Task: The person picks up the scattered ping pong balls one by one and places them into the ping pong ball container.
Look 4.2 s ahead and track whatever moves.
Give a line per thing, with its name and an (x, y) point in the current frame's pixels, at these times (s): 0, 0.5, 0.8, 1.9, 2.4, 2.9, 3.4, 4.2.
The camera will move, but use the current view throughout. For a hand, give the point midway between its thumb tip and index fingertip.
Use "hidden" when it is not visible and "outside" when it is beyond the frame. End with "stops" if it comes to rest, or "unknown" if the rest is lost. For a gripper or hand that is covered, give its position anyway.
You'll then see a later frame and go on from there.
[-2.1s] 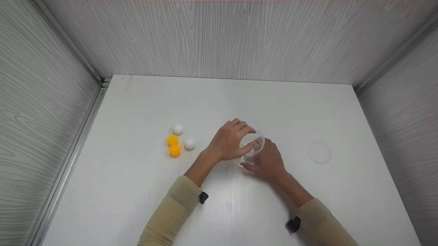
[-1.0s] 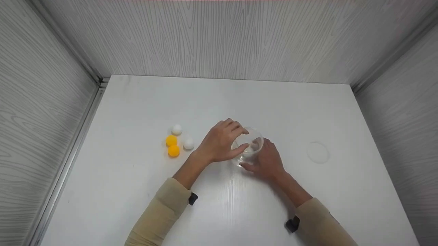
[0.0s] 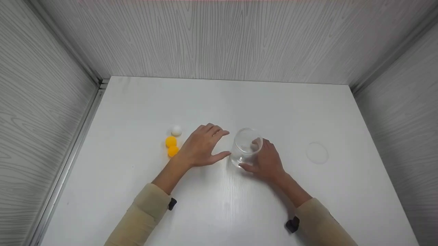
left hand: (226, 140) (215, 145) (210, 148) (201, 155) (201, 156) (200, 156) (201, 157) (204, 156)

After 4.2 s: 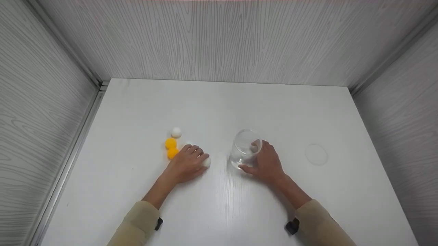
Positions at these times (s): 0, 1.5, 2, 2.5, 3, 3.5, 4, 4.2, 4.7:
white ping pong ball: (205, 162) (219, 148) (222, 143) (225, 139) (229, 137) (234, 137) (240, 138) (242, 138) (245, 139)
left hand: (204, 158) (218, 145) (221, 140) (224, 136) (227, 134) (233, 134) (239, 135) (240, 134) (243, 136)

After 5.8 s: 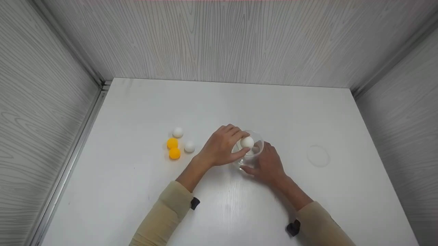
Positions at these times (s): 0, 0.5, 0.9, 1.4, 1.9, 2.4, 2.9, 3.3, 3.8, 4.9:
white ping pong ball: (247, 142) (244, 160) stops
left hand: (245, 139) (247, 140) (247, 139) (245, 138) (242, 138) (231, 138) (218, 137) (205, 138) (198, 139) (191, 142)

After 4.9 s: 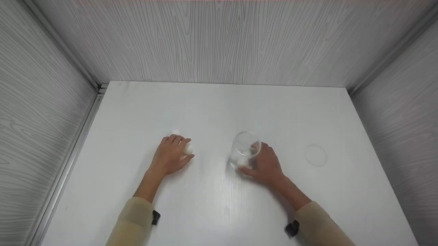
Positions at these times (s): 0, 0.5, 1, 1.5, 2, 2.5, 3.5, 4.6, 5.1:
white ping pong ball: (187, 149) (187, 149) (187, 149) (187, 149) (187, 149) (191, 147) (200, 143) (214, 142) (219, 140)
left hand: (188, 144) (188, 145) (186, 145) (186, 145) (187, 144) (189, 142) (198, 140) (213, 138) (217, 138)

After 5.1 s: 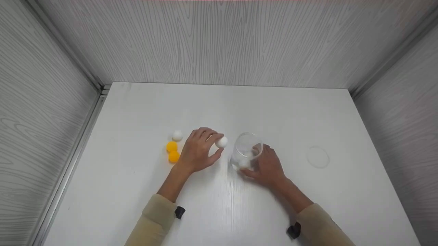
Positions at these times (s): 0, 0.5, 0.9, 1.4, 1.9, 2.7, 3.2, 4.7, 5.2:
white ping pong ball: (221, 141) (225, 140) (229, 139) (235, 139) (238, 137) (244, 138) (246, 139) (244, 149) (244, 149)
left hand: (219, 139) (223, 138) (226, 136) (232, 136) (236, 135) (241, 135) (243, 136) (246, 139) (245, 140)

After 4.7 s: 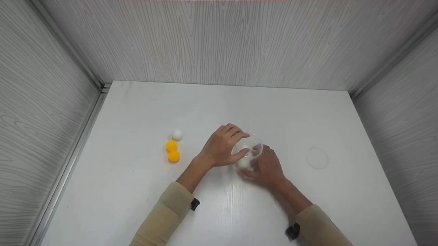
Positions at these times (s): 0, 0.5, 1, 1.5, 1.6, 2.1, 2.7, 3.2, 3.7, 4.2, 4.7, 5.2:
left hand: (246, 139) (245, 140) (238, 140) (224, 138) (221, 137) (208, 134) (195, 129) (189, 128) (185, 126) (181, 125) (179, 126) (178, 127)

